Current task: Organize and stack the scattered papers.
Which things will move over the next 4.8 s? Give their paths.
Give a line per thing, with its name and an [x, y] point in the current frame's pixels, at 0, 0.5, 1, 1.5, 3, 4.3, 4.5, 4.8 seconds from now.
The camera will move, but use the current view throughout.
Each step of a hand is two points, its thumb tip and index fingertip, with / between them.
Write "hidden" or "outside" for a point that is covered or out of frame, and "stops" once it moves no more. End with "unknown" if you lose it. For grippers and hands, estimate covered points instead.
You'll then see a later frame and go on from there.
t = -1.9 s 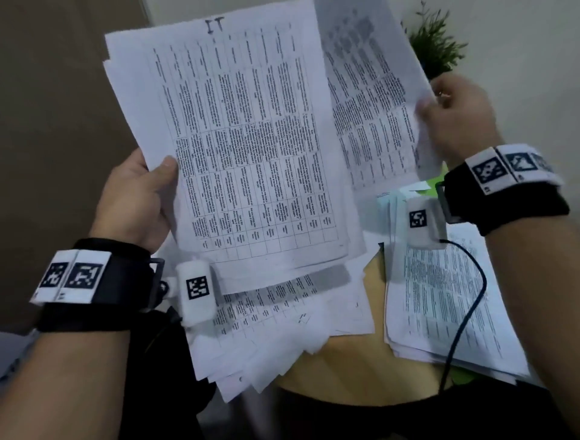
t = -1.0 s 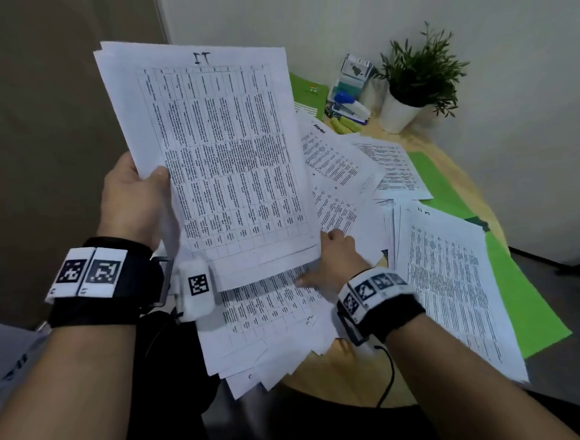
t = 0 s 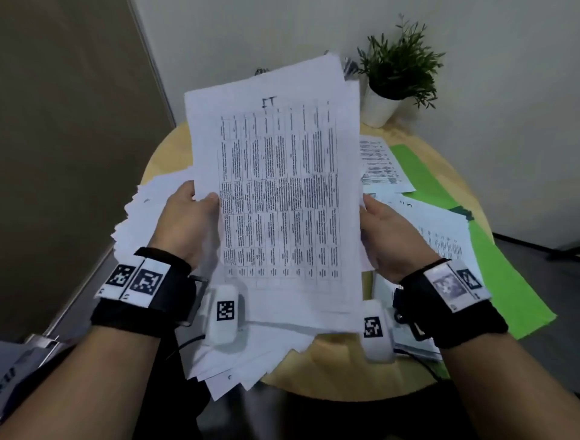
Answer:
paper stack marked IT in black: [279, 200] [378, 240] [428, 272] [435, 259] stops
paper stack marked TASK LIST: hidden [246, 221] [246, 221] [246, 221] [313, 209] [250, 205] [246, 204] [235, 192]
left hand: [219, 191]/[224, 187] [336, 222]/[336, 207] [384, 273]/[373, 240] [404, 268]/[404, 249] [238, 225]/[220, 205] [179, 220]/[181, 196] [174, 223]/[177, 199] [172, 214]/[174, 193]
right hand: [342, 199]/[325, 198] [425, 261]/[424, 240] [467, 290]/[487, 278] [497, 277]/[506, 273] [368, 237]/[358, 224] [337, 224]/[335, 221] [326, 213]/[328, 211] [307, 214]/[309, 209]

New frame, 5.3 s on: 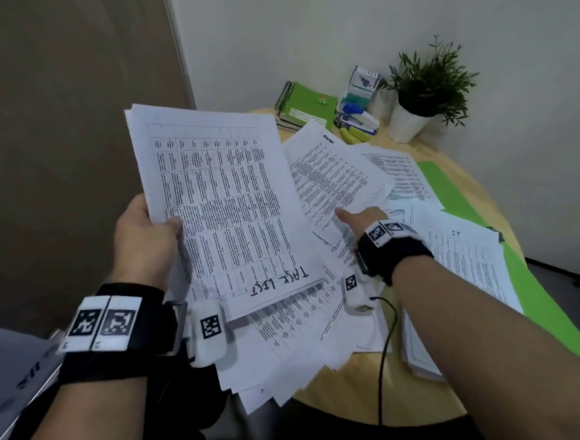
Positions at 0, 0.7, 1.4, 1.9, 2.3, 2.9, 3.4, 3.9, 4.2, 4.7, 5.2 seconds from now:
paper stack marked TASK LIST: [225, 209] [241, 213] [264, 207] [244, 256] [223, 267] [249, 262] [249, 275] [288, 281] [342, 270] [461, 281] [474, 300]
printed sheet with dark heading: [333, 174] [345, 183] [364, 154] hidden hidden hidden hidden hidden hidden hidden hidden
printed table sheet: hidden hidden hidden hidden hidden hidden [366, 257] [386, 274] [443, 246] hidden hidden
left hand: [177, 216]/[175, 189] [195, 213]/[194, 187] [212, 213]/[215, 186] [171, 250]/[175, 223] [147, 269]/[152, 240] [180, 277]/[179, 250] [187, 274]/[186, 246] [223, 279]/[229, 246] [279, 259]/[283, 234] [411, 264]/[403, 242] [438, 298]/[425, 266]
right hand: [335, 204]/[349, 224] [336, 227]/[370, 225] [396, 217]/[387, 196] [344, 251]/[341, 254] [324, 284]/[341, 268] [349, 313]/[354, 310] [338, 310]/[380, 302] [413, 299]/[414, 280] [434, 288]/[426, 270] [517, 317]/[515, 302] [520, 312]/[547, 303]

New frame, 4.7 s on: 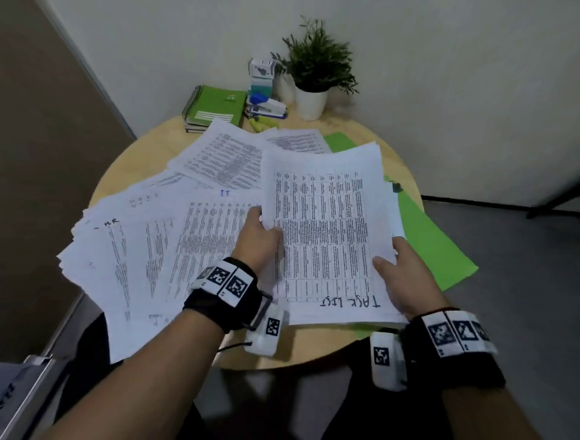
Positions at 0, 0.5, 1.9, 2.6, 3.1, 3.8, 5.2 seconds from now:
paper stack marked TASK LIST: [326, 234] [336, 240] stops
paper stack marked IT in blue: [213, 243] [213, 243] [134, 235] [158, 261] [159, 257] [166, 217] [151, 220]
printed table sheet: hidden hidden [223, 307] [252, 274] [251, 254] hidden hidden
left hand: [277, 229]/[273, 212] [301, 252]/[298, 228] [107, 259]/[108, 235] [125, 276]/[128, 255] [122, 274]/[126, 252] [131, 233]/[129, 213] [111, 244]/[110, 220]
right hand: [377, 255]/[380, 243] [387, 250]/[415, 238] [236, 254]/[255, 244] [250, 272]/[262, 259] [275, 248]/[271, 249] [246, 174]/[258, 174] [222, 220]/[213, 224]

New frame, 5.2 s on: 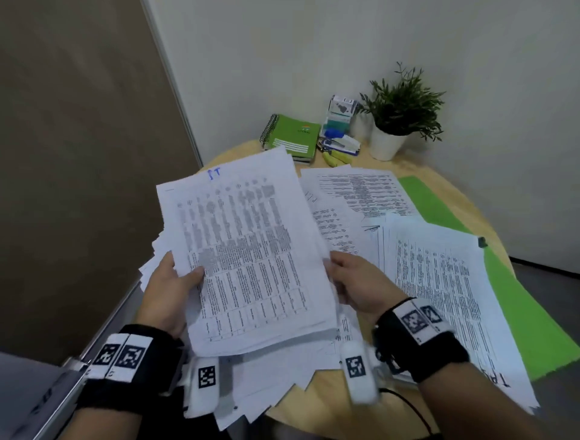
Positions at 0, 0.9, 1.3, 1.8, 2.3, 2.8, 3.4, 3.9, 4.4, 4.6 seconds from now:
paper stack marked IT in blue: [249, 252] [261, 265] [333, 280] [451, 302] [450, 311] stops
unlabelled stack of printed tables: hidden hidden hidden [295, 272] [295, 272] [294, 276] [312, 255] [264, 285] [267, 277] [271, 272]
left hand: [200, 269]/[202, 244] [209, 280]/[210, 248] [275, 279]/[277, 247] [393, 284]/[377, 251] [409, 290]/[398, 260] [269, 273]/[268, 256] [253, 284]/[242, 270] [216, 313]/[220, 283] [217, 305]/[220, 281] [224, 299]/[228, 277]
right hand: [319, 262]/[309, 265] [352, 274]/[342, 258] [411, 277]/[392, 281] [498, 319]/[494, 309] [481, 305]/[494, 297] [325, 273]/[343, 250] [377, 284]/[375, 284] [327, 289]/[340, 269] [370, 273]/[365, 273] [345, 295]/[341, 297]

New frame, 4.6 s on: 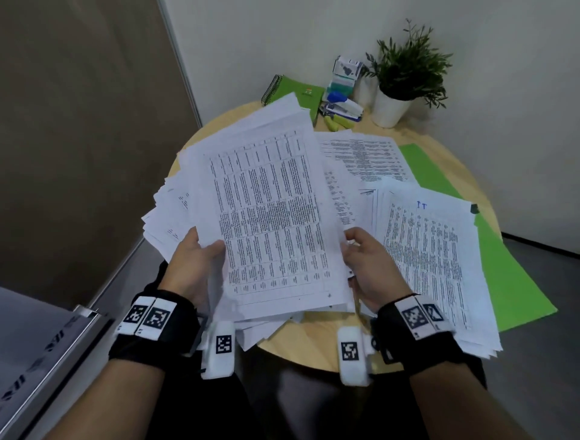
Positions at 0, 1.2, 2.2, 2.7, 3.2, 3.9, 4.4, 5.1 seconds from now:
unlabelled stack of printed tables: [267, 218] [251, 215] [262, 207] [307, 229] [250, 238] [263, 229] [325, 239] [439, 262]
printed text sheet: [340, 195] [325, 193] [342, 149] [386, 166] hidden hidden hidden hidden
left hand: [223, 243]/[227, 224] [202, 229]/[207, 214] [214, 210]/[224, 203] [241, 206]/[245, 198] [196, 236]/[199, 232] [202, 230]/[214, 214] [266, 251]/[273, 237] [394, 267]/[381, 244]
right hand: [337, 243]/[332, 245] [324, 210]/[358, 196] [380, 142]/[368, 142] [371, 164]/[363, 168] [342, 205]/[348, 216] [358, 231]/[357, 234] [386, 242]/[385, 250] [468, 291]/[492, 286]

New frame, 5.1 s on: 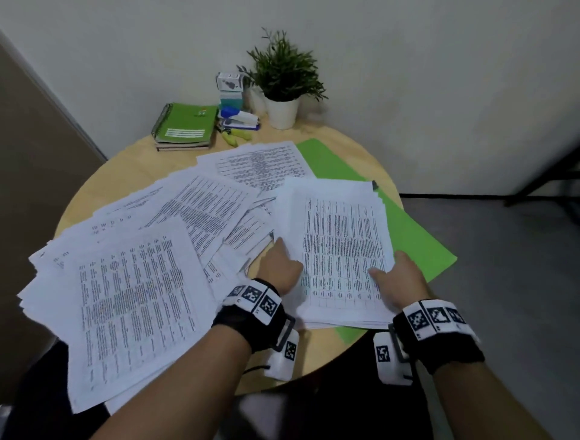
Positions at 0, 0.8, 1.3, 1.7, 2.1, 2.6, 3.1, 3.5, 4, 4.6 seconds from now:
unlabelled stack of printed tables: [337, 249] [347, 238] stops
stack of printed tables with blue I.T at bottom: [136, 307] [136, 307] [162, 289] [149, 283] [148, 290] [147, 282] [150, 283] [155, 289] [155, 255] [260, 236]
printed table sheet: [201, 209] [201, 209] [201, 209] [201, 209] [199, 205] [179, 197] hidden hidden hidden hidden
left hand: [296, 266]/[284, 246] [140, 281]/[134, 261] [118, 302]/[105, 284] [98, 313]/[97, 292] [95, 317]/[93, 295] [91, 310]/[90, 290] [91, 312]/[94, 293] [94, 314]/[94, 291] [97, 288]/[95, 267] [198, 269]/[202, 246]
right hand: [370, 267]/[394, 255] [201, 277]/[216, 265] [206, 278]/[202, 270] [196, 273]/[194, 272] [196, 247]/[243, 228] [234, 231]/[230, 228] [208, 269]/[207, 269] [233, 246]/[236, 238] [219, 265]/[222, 260] [305, 263]/[303, 248]

